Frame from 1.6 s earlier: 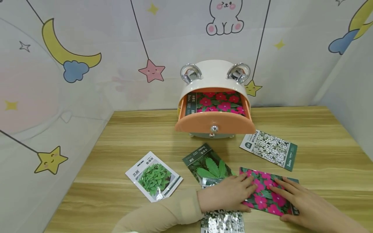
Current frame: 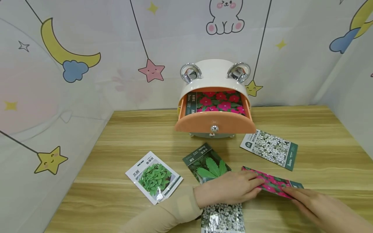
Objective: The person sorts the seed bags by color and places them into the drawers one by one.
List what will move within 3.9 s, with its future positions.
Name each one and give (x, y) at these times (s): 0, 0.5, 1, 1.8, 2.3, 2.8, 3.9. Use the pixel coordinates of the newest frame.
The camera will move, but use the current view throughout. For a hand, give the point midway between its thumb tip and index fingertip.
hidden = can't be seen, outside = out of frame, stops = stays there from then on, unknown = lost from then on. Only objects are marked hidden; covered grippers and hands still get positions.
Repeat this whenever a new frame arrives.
pink flower seed packet: (272, 184) (272, 181) (274, 177) (269, 166) (266, 160) (253, 146) (220, 112)
left hand: (258, 184) (255, 177) (254, 173) (241, 166) (240, 164) (228, 155) (199, 119)
right hand: (284, 197) (287, 190) (293, 188) (292, 179) unknown

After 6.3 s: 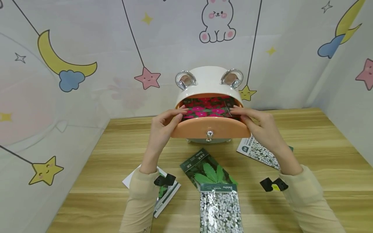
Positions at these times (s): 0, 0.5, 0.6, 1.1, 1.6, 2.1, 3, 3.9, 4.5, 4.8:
orange drawer: (210, 126) (210, 126) (210, 126) (210, 126) (210, 126) (210, 126) (211, 126) (210, 122) (211, 119) (210, 117)
left hand: (182, 114) (179, 112) (178, 111) (174, 106) (173, 100) (175, 97) stops
right hand: (231, 114) (233, 116) (233, 117) (234, 121) (223, 133) (207, 138) (202, 136) (203, 131) (203, 127) (204, 123)

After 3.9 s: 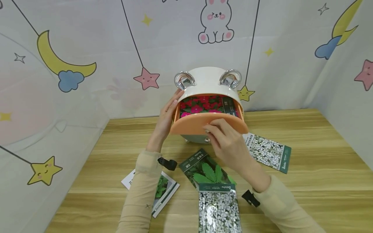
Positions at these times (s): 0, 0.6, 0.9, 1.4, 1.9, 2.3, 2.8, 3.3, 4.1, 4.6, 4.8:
orange drawer: (209, 122) (209, 119) (209, 116) (209, 113) (208, 109) (208, 107) stops
right hand: (201, 131) (202, 126) (202, 123) (202, 120) (201, 115) (201, 113) (201, 111) (201, 110) (201, 111) (203, 123) (202, 126)

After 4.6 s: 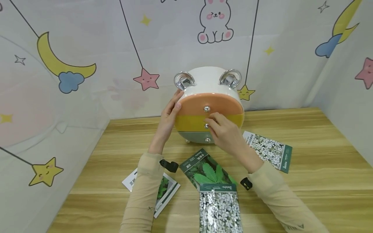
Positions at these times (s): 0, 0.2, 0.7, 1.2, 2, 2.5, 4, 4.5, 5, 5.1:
yellow drawer: (207, 124) (207, 124) (207, 124) (207, 124) (209, 125) (209, 126) (210, 129) (210, 131) stops
right hand: (203, 123) (202, 126) (201, 126) (202, 126) (202, 129) (202, 130) (203, 138) (203, 141) (204, 144) (204, 144)

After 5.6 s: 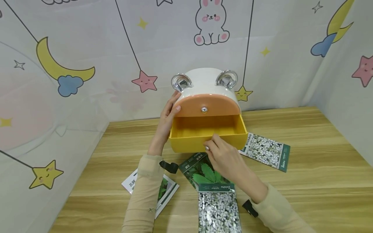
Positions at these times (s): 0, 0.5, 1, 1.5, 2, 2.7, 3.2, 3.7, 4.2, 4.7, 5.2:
left hand: (178, 100) (177, 100) (177, 100) (177, 100) (172, 104) (164, 122) (167, 138) (183, 163) (203, 186) (222, 216) (225, 226)
right hand: (202, 148) (202, 151) (203, 153) (202, 155) (203, 157) (204, 171) (207, 178) (212, 189) (218, 196) (221, 203) (219, 204)

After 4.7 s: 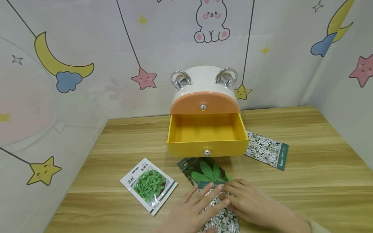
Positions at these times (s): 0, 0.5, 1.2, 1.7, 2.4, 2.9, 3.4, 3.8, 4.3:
white flower seed packet: (219, 216) (219, 216) (218, 210) (218, 210) (218, 209) (218, 207) (217, 204) (216, 201) (217, 199)
left hand: (220, 213) (223, 223) (220, 225) (220, 227) (220, 232) (220, 231) (214, 218) (214, 219) (211, 211)
right hand: (219, 200) (217, 202) (219, 202) (218, 202) (224, 196) (227, 196) (225, 192) (224, 191) (227, 188)

